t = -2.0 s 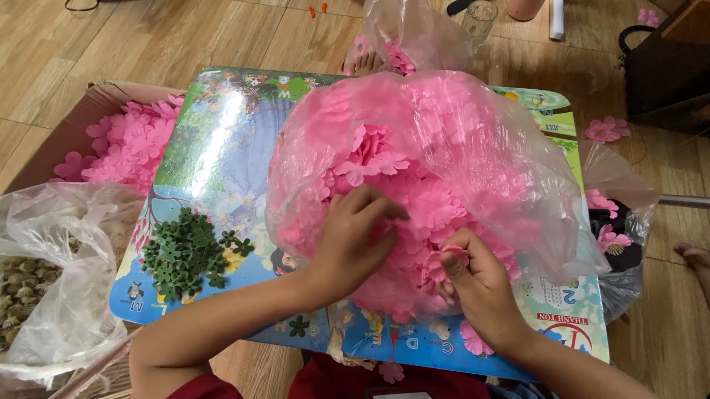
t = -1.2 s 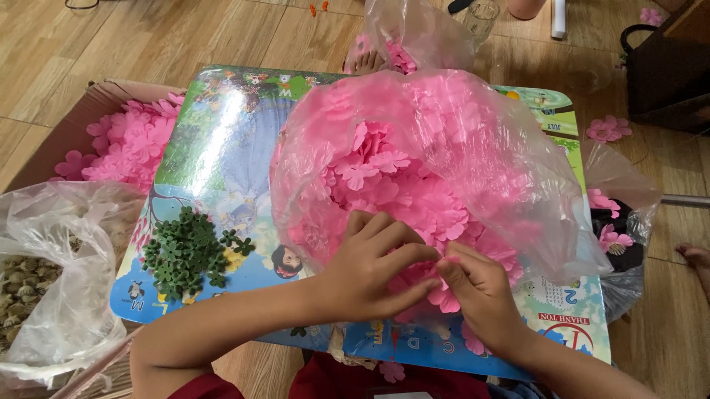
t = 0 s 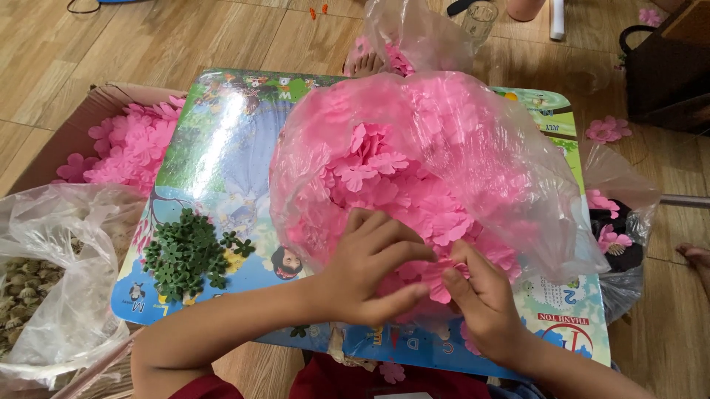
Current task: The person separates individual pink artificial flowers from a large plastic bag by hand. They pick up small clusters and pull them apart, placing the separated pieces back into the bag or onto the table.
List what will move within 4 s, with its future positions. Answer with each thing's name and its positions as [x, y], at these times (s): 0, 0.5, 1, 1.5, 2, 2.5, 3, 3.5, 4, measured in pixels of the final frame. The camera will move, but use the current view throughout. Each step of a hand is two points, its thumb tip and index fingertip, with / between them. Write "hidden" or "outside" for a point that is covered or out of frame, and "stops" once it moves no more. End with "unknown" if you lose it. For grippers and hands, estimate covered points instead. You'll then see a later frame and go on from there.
left hand: [432, 285]/[433, 257] [435, 272]/[424, 265] [435, 287]/[430, 274] [441, 290]/[423, 269] [416, 260]/[401, 262] [430, 267]/[436, 258] [425, 255]/[432, 246] [433, 274]/[423, 264] [421, 254]/[420, 254]
right hand: [447, 270]/[451, 288] [441, 260]/[460, 285] [444, 261]/[456, 288] [442, 265]/[460, 290] [422, 280]/[443, 293] [436, 262]/[443, 282] stops

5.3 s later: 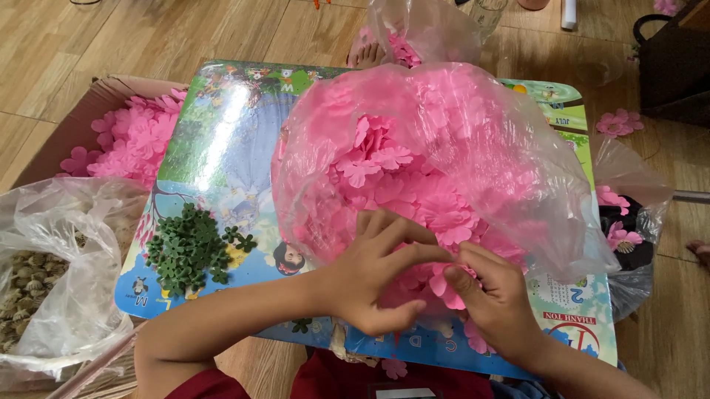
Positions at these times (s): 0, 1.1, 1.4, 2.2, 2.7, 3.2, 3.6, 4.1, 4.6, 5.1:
small stack of pink flower petals: [450, 283] [446, 265] [438, 271] [437, 275] [483, 273] [467, 222] [455, 184] [432, 195] [428, 188] [436, 176]
left hand: [430, 301]/[446, 258] [399, 264]/[424, 258] [434, 284]/[431, 253] [422, 263]/[419, 255] [436, 278]/[427, 274] [480, 203]/[447, 171] [448, 102]/[442, 123] [431, 219]/[414, 202] [380, 206]/[385, 214] [424, 161]/[385, 168]
right hand: [446, 268]/[467, 295] [446, 262]/[445, 272] [438, 271]/[439, 281] [448, 262]/[455, 291] [499, 257]/[492, 277] unknown

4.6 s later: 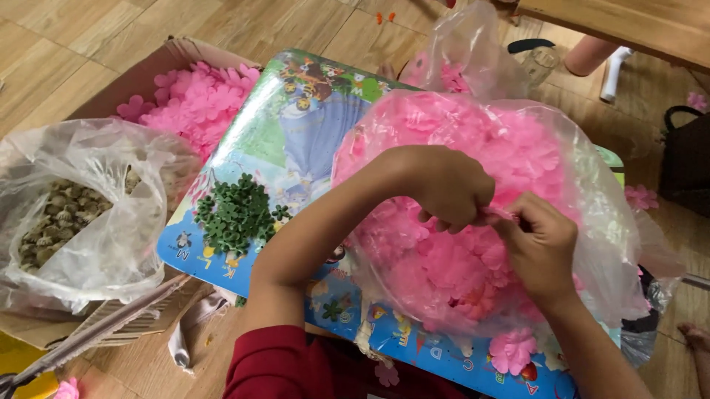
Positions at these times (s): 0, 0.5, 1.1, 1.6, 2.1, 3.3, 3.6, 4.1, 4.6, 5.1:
small stack of pink flower petals: [497, 214] [499, 205] [523, 206] [526, 214] [523, 202] [518, 218] [517, 221] [538, 193] [525, 198] [522, 209]
left hand: [451, 220]/[451, 229] [487, 190]/[447, 187] [492, 240]/[507, 196] [473, 197]/[455, 205] [502, 220]/[477, 189] [505, 198]/[492, 199] [503, 199]/[488, 206] [455, 197]/[459, 198] [464, 192]/[460, 198] [496, 193]/[486, 168]
right hand: [487, 210]/[501, 232] [502, 201]/[502, 207] [520, 200]/[522, 236] [524, 205]/[526, 233] [513, 197]/[519, 195] [535, 196]/[516, 224] [532, 196]/[524, 233] [543, 190]/[539, 201] [524, 197]/[524, 209] [518, 202]/[516, 201]

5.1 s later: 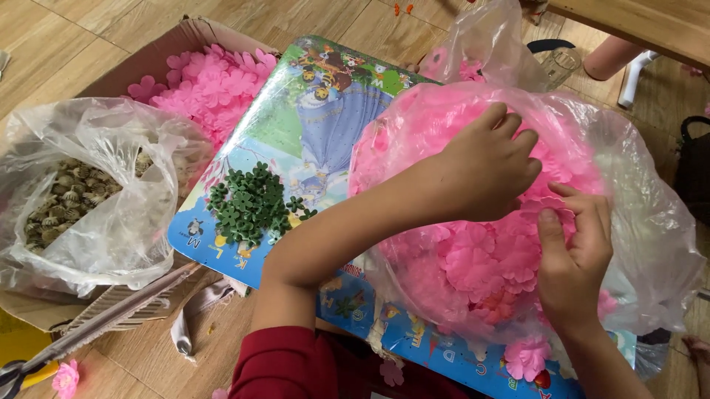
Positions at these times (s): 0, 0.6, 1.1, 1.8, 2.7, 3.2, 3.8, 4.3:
small stack of pink flower petals: [551, 215] [544, 216] [560, 216] [571, 220] [559, 224] [567, 218] [564, 209] [562, 209]
left hand: [520, 197]/[512, 171] [528, 233]/[540, 190] [530, 192]/[519, 207] [548, 194]/[538, 198] [540, 211]/[507, 206] [501, 169]/[496, 187] [524, 181]/[527, 190] [554, 206]/[534, 194]
right hand: [548, 208]/[545, 206] [555, 209]/[544, 236] [576, 221]/[533, 227] [564, 224]/[547, 218] [561, 235]/[550, 248] [564, 209]/[550, 230] [562, 208]/[547, 228] [559, 206]/[554, 245]

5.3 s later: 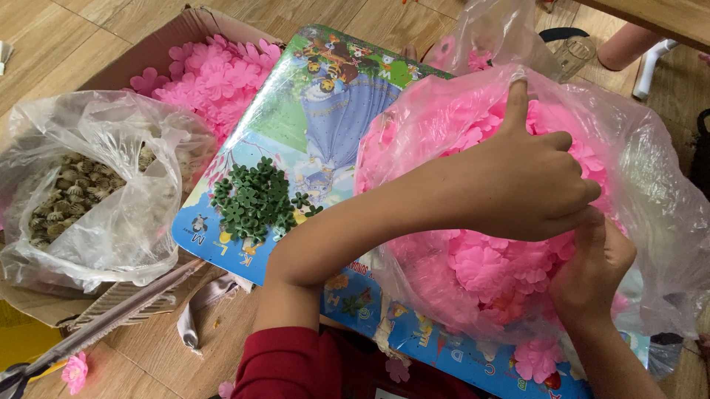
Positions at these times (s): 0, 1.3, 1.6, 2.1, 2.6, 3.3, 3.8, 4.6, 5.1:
small stack of pink flower petals: [593, 211] [583, 218] [583, 219] [580, 219] [579, 220] [577, 221] [575, 221] [579, 213] [591, 210]
left hand: [596, 215]/[547, 201] [532, 170]/[523, 182] [530, 172]/[524, 182] [532, 175]/[524, 185] [532, 177]/[527, 184] [532, 179]/[529, 185] [530, 176]/[525, 184] [545, 190]/[542, 200] [575, 190]/[559, 188]
right hand: [595, 207]/[586, 251] [574, 215]/[569, 239] [574, 216]/[569, 240] [572, 216]/[562, 238] [572, 216]/[559, 234] [572, 218]/[559, 237] [570, 216]/[558, 236] [570, 202]/[549, 218] [583, 200]/[568, 231]

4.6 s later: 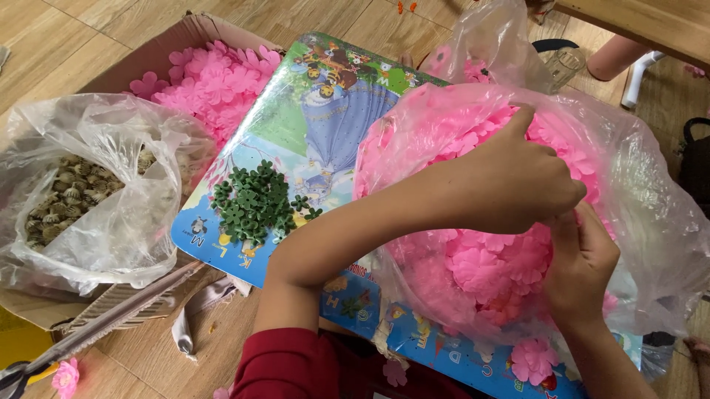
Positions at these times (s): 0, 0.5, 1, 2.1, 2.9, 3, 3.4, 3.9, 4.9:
small stack of pink flower petals: [571, 214] [583, 211] [583, 212] [592, 220] [589, 217] [585, 217] [585, 216] [615, 223] [590, 225]
single pink flower petal: hidden hidden hidden hidden [583, 159] [577, 156] [603, 159] hidden hidden
left hand: [539, 192]/[536, 202] [567, 192]/[552, 190] [553, 193]/[557, 198] [586, 226]/[593, 214] [591, 171]/[567, 165] [590, 168]/[573, 155] [622, 182]/[606, 164] [568, 210]/[531, 216] [574, 233]/[545, 226]
right hand: [562, 204]/[543, 219] [576, 202]/[561, 233] [581, 203]/[551, 214] [616, 219]/[585, 248] [575, 199]/[566, 212] [570, 200]/[561, 213] [572, 201]/[562, 212] [617, 203]/[608, 215] [602, 209]/[575, 253]

